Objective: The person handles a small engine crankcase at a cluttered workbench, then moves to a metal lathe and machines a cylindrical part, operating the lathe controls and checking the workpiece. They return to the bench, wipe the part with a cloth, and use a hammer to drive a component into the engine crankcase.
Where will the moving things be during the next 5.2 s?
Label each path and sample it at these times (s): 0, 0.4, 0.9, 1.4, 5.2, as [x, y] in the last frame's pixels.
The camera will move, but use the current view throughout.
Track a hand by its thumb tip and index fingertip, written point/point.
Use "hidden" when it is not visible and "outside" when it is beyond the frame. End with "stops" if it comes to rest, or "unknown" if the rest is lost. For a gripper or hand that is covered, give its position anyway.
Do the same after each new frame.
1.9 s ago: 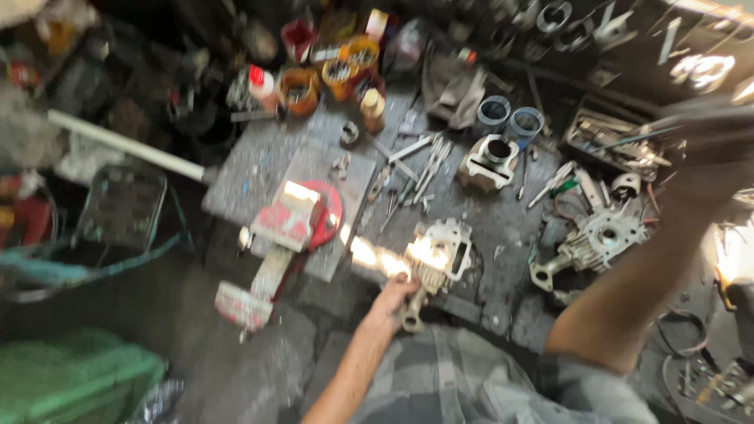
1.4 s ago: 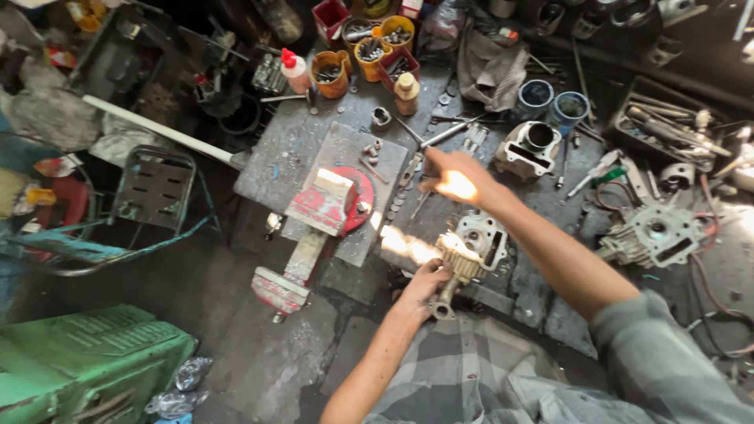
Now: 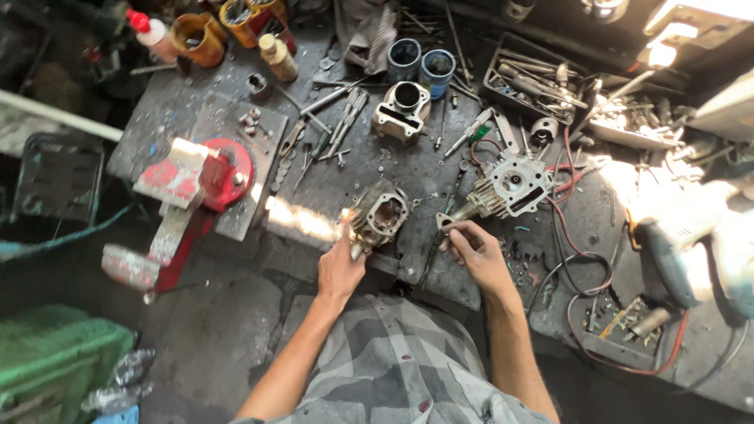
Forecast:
small metal engine casing with intake pipe: [379, 217] [376, 228] [398, 229] [398, 229] hidden
left hand: [367, 254]/[345, 213] [378, 271]/[343, 231] [347, 278]/[346, 253] [343, 351]/[351, 335] outside
right hand: [452, 233]/[443, 231] [425, 249]/[418, 249] [398, 281]/[392, 282] [331, 385]/[336, 373] outside

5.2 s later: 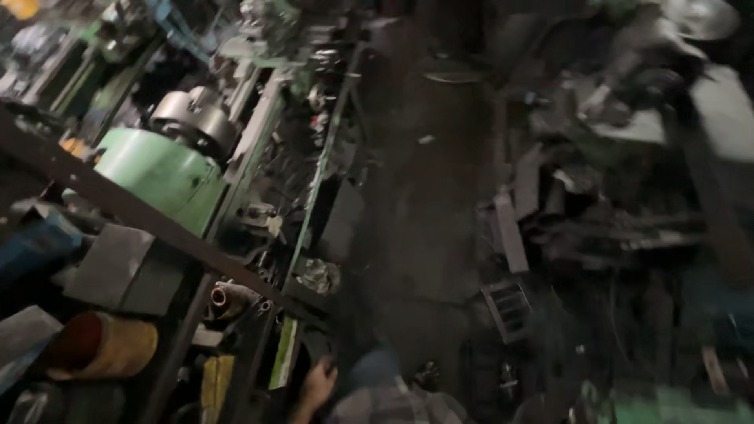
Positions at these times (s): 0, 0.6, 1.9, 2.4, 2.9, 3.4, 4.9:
T-handle chuck key: hidden hidden hidden hidden [292, 187] [269, 133] [190, 82]
left hand: [339, 364]/[330, 353] [340, 238]/[338, 233] [280, 187]/[265, 198] [279, 192]/[271, 198] [290, 192]/[287, 197] [275, 130]/[271, 138] [198, 87]/[185, 75]
right hand: [489, 386]/[489, 388] [454, 233]/[455, 239] [297, 123]/[299, 130] [292, 148]/[293, 155] [287, 158]/[278, 160] [277, 136]/[271, 139] [238, 95]/[225, 98]

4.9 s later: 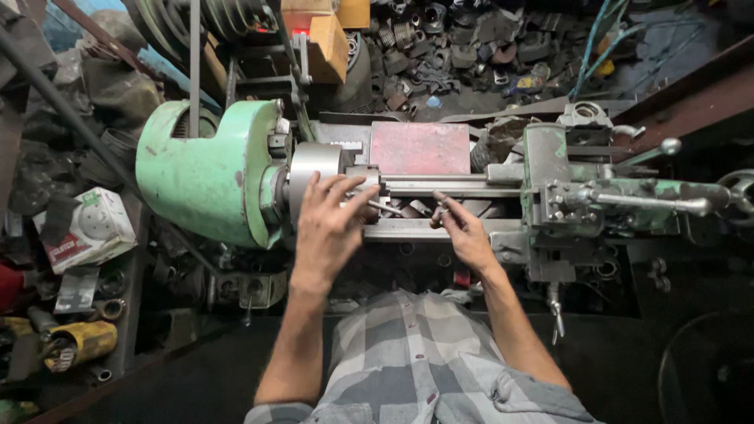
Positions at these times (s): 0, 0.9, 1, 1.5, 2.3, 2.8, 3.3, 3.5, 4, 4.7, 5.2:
T-handle chuck key: [370, 201] [358, 195] [358, 195] [358, 195] [358, 195] [358, 195] [370, 198] [366, 192] [363, 194] [358, 193] [362, 188]
small cylindrical metal sleeve: [438, 214] [421, 216] [405, 205] [446, 255] [396, 249] [417, 229] [431, 217] [413, 203] [403, 196] stops
left hand: [371, 211]/[379, 190] [414, 221]/[435, 226] [396, 209]/[423, 219] [454, 268]/[451, 237] [397, 263]/[402, 246] [426, 262]/[444, 245] [369, 208]/[366, 191] [365, 202]/[353, 188] [362, 208]/[367, 186] [386, 229]/[402, 213] [381, 230]/[361, 169]
right hand: [440, 215]/[434, 195] [423, 241]/[429, 238] [417, 241]/[425, 237] [437, 237]/[446, 234] [466, 236]/[459, 226] [443, 254]/[433, 229] [423, 224]/[419, 216] [417, 207]/[414, 202] [404, 202]/[404, 196] stops

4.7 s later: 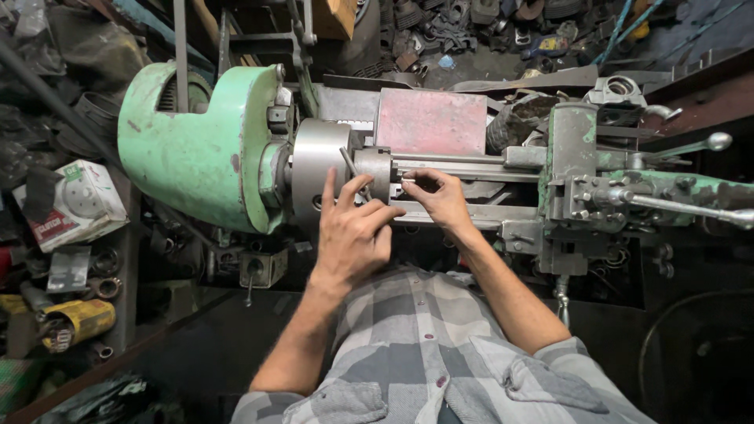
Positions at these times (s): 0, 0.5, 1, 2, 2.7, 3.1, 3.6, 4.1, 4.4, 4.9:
T-handle chuck key: [357, 179] [361, 173] [366, 185] [371, 184] [359, 211] [466, 151] [442, 195] stops
lathe switch lever: [250, 286] [250, 286] [250, 286] [250, 286] [250, 286] [254, 279] [259, 273] [262, 271] [266, 267] [271, 271]
left hand: [385, 220]/[404, 205] [380, 219]/[361, 154] [384, 209]/[357, 172] [375, 209]/[367, 189] [304, 238]/[297, 233] [254, 285]/[219, 275] [284, 274]/[241, 260] [286, 265]/[245, 256] [287, 268]/[242, 256] [291, 274]/[247, 260]
right hand: [406, 185]/[407, 179] [405, 183]/[406, 176] [371, 164]/[349, 157] [381, 190]/[372, 159] [384, 201]/[349, 194] [451, 145]/[464, 139] [439, 196]/[444, 196] [395, 271]/[394, 258] [340, 253]/[332, 242] [303, 263]/[309, 248]

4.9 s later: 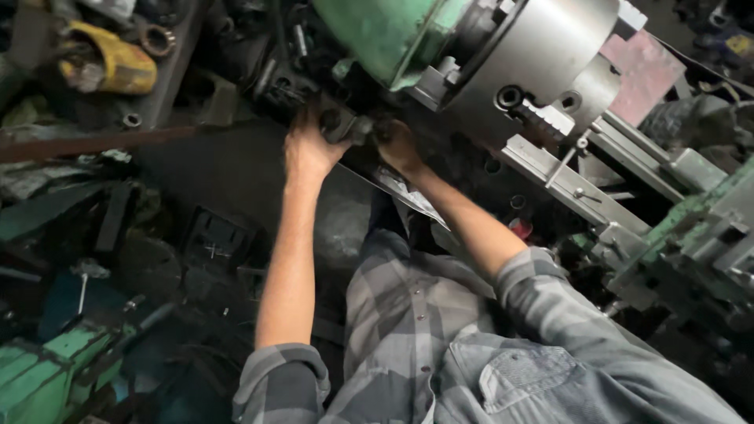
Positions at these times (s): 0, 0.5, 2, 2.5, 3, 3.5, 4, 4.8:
right hand: [366, 131]/[377, 119] [464, 211]/[479, 186] [493, 237]/[486, 229] [475, 224]/[482, 207] [467, 210]/[477, 199] [481, 209]/[490, 208] [458, 211]/[459, 194] [366, 172]/[366, 155]

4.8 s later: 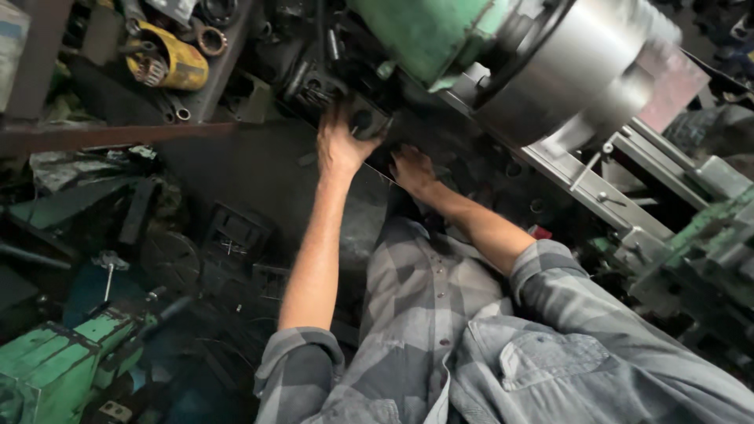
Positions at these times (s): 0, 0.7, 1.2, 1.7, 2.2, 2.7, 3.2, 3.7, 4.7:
grey strip of emery cloth: hidden [453, 211] [479, 198] [455, 205] [476, 217] hidden hidden hidden hidden
left hand: [384, 129]/[349, 90] [384, 130]/[350, 94] [353, 160]/[340, 153] [395, 147]/[378, 118] [397, 134]/[374, 117] [404, 150]/[387, 135] [410, 182]/[400, 171] [450, 190]/[448, 175] outside
right hand: [387, 165]/[387, 148] [467, 207]/[472, 208] [489, 221]/[494, 203] [471, 223]/[466, 212] [473, 222]/[471, 211] [468, 193]/[470, 171] [442, 158]/[429, 149] [472, 188]/[456, 184] [460, 184]/[446, 183]

